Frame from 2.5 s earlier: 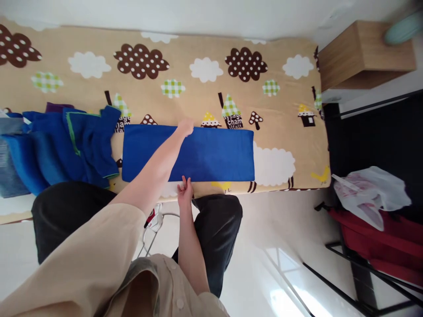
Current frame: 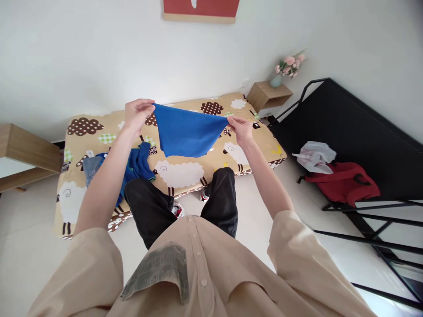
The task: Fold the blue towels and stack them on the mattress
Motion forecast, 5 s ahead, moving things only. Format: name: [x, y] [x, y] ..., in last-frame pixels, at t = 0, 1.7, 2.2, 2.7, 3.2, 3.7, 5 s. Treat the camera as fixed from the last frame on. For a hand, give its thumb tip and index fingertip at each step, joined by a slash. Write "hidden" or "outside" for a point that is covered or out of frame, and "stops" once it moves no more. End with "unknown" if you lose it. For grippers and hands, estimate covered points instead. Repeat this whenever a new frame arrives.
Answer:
blue towel: [189, 131] [183, 126] [184, 152] [184, 156] [185, 162] stops
left hand: [155, 108]/[154, 102] [156, 121]/[151, 119] unknown
right hand: [225, 116]/[228, 118] [207, 117]/[210, 119] [201, 168]/[204, 166] [205, 173]/[207, 170] [205, 178]/[207, 175] [206, 174]/[207, 173] [200, 161]/[201, 156]

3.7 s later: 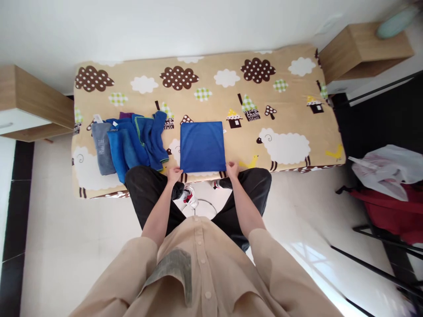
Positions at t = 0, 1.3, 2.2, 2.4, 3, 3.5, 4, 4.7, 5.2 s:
left hand: [183, 170]/[180, 169] [199, 134]/[196, 126] [185, 168]/[183, 163] [181, 169]/[179, 165] [202, 159]/[202, 151] [190, 163]/[183, 156] [200, 131]/[196, 123] [190, 163]/[187, 156] unknown
right hand: [226, 165]/[227, 164] [222, 147]/[224, 141] [214, 144]/[215, 139] [214, 145]/[215, 139] [207, 157]/[206, 151] [221, 163]/[224, 157] [204, 131]/[206, 126] [221, 161]/[223, 155] [222, 169]/[223, 172]

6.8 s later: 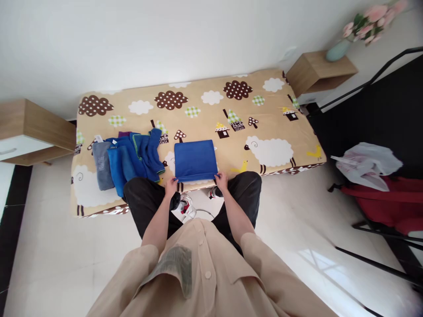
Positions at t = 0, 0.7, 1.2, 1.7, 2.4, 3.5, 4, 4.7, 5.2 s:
blue towel: [196, 160] [195, 164] [196, 163] [196, 164] [195, 163] [197, 169] [197, 167] stops
left hand: [177, 180]/[177, 179] [177, 181]/[176, 181] [178, 181]/[177, 182] [173, 179]/[173, 179] [182, 188]/[183, 178] [177, 190]/[181, 185] [178, 184]/[177, 187] [175, 178]/[176, 179] [176, 179]/[177, 182]
right hand: [215, 175]/[216, 175] [214, 173]/[216, 176] [215, 174]/[216, 176] [225, 175]/[225, 171] [215, 182]/[211, 174] [220, 184]/[216, 180] [216, 178]/[218, 181] [219, 174]/[218, 178] [219, 174]/[219, 178]

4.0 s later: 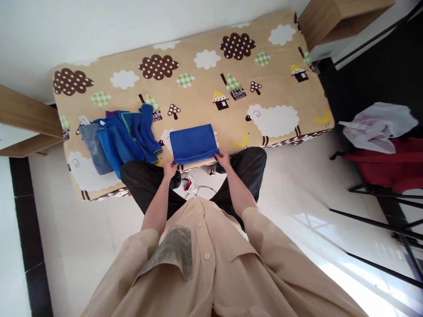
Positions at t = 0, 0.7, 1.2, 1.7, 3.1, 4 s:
left hand: [176, 164]/[176, 166] [173, 158]/[174, 159] [174, 159]/[175, 162] [185, 163]/[185, 154] [177, 160]/[177, 155] [174, 159]/[174, 159]
right hand: [215, 154]/[217, 157] [218, 150]/[217, 154] [218, 150]/[218, 154] [210, 157]/[207, 150] [215, 152]/[214, 149] [217, 151]/[218, 150]

